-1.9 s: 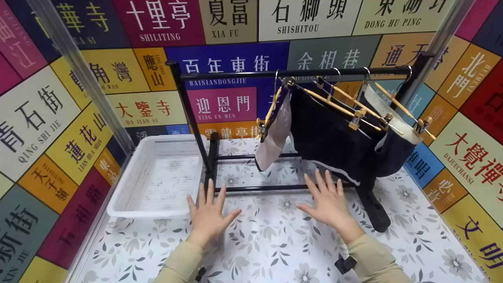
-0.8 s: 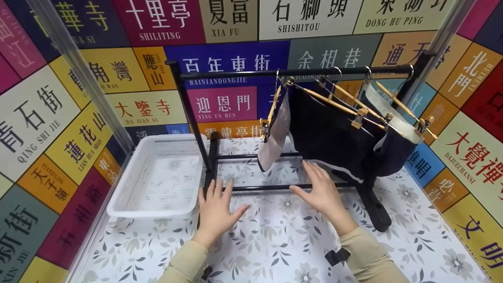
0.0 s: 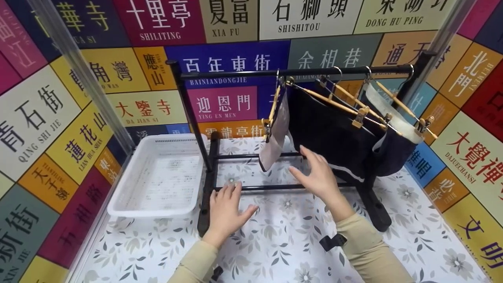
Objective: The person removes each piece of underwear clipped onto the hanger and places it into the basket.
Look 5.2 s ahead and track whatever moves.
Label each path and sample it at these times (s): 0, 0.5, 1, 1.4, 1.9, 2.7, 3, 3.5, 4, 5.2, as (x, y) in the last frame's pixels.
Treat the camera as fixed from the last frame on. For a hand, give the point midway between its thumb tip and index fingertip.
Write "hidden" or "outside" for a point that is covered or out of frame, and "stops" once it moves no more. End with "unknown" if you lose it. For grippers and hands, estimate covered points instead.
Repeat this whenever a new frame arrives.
left hand: (254, 190) (259, 194) (263, 196) (266, 197) (269, 195) (272, 190) (273, 188) (274, 185) (271, 178) (262, 159)
right hand: (300, 153) (296, 140) (288, 127) (282, 119) (278, 112) (275, 111) (277, 115) (289, 116) (299, 115) (310, 112)

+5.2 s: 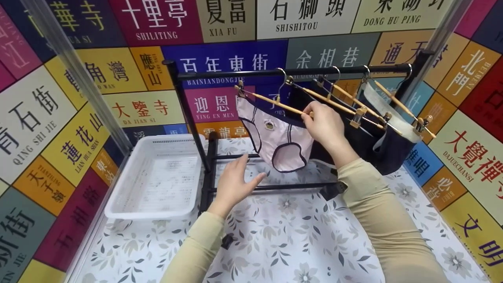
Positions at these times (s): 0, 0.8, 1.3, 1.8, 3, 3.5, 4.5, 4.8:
pink underwear with dark trim: (275, 137) (278, 133) (279, 139) (278, 162) (274, 180) (273, 185) (267, 194) (265, 198)
wooden clip hanger: (277, 104) (281, 98) (283, 107) (281, 130) (277, 157) (276, 163) (271, 174) (269, 177)
left hand: (260, 160) (253, 142) (245, 134) (237, 130) (235, 145) (233, 154) (230, 170) (230, 174)
right hand: (309, 111) (314, 106) (317, 115) (317, 135) (312, 158) (310, 163) (304, 170) (302, 174)

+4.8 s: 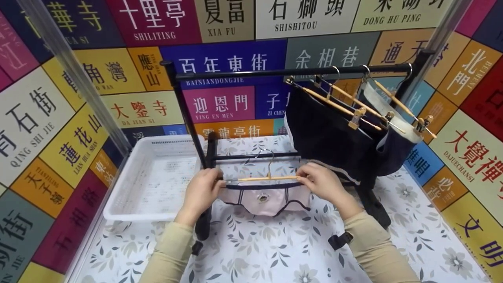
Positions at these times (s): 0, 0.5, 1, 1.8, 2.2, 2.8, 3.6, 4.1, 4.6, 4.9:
left hand: (230, 175) (231, 180) (231, 181) (232, 179) (231, 178) (230, 177) (230, 179) (236, 174) (245, 176) (249, 178)
right hand: (302, 174) (301, 178) (298, 180) stops

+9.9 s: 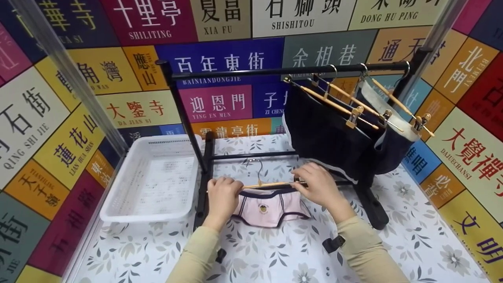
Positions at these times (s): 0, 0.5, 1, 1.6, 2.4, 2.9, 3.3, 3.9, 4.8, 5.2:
wooden clip hanger: (259, 185) (261, 187) (264, 187) (266, 188) (268, 190) (272, 189) (277, 187) (281, 186) stops
left hand: (246, 182) (248, 184) (251, 185) (251, 186) (255, 186) (258, 185) (262, 187) (267, 195) (274, 204) (274, 207)
right hand: (296, 175) (291, 177) (286, 181) (284, 184) (286, 185) (291, 184) (295, 184) (299, 184) stops

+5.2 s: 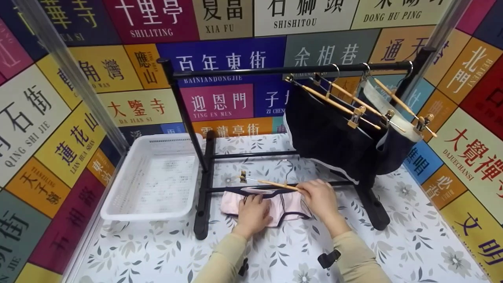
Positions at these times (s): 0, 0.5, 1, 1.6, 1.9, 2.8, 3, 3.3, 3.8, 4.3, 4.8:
pink underwear with dark trim: (272, 208) (272, 208) (271, 210) (271, 211) (271, 212) (264, 212) (261, 209) (259, 203) (249, 190) (237, 178) (218, 168)
wooden clip hanger: (283, 185) (283, 185) (284, 186) (284, 186) (285, 186) (289, 184) (290, 183) (293, 181) (297, 178) (300, 176) (301, 174)
left hand: (275, 207) (275, 208) (274, 210) (274, 211) (272, 210) (261, 207) (258, 202) (252, 194) (242, 182) (230, 171) (210, 162)
right hand: (302, 184) (302, 184) (301, 184) (302, 185) (303, 185) (306, 183) (307, 182) (309, 180) (314, 177) (318, 175) (319, 174)

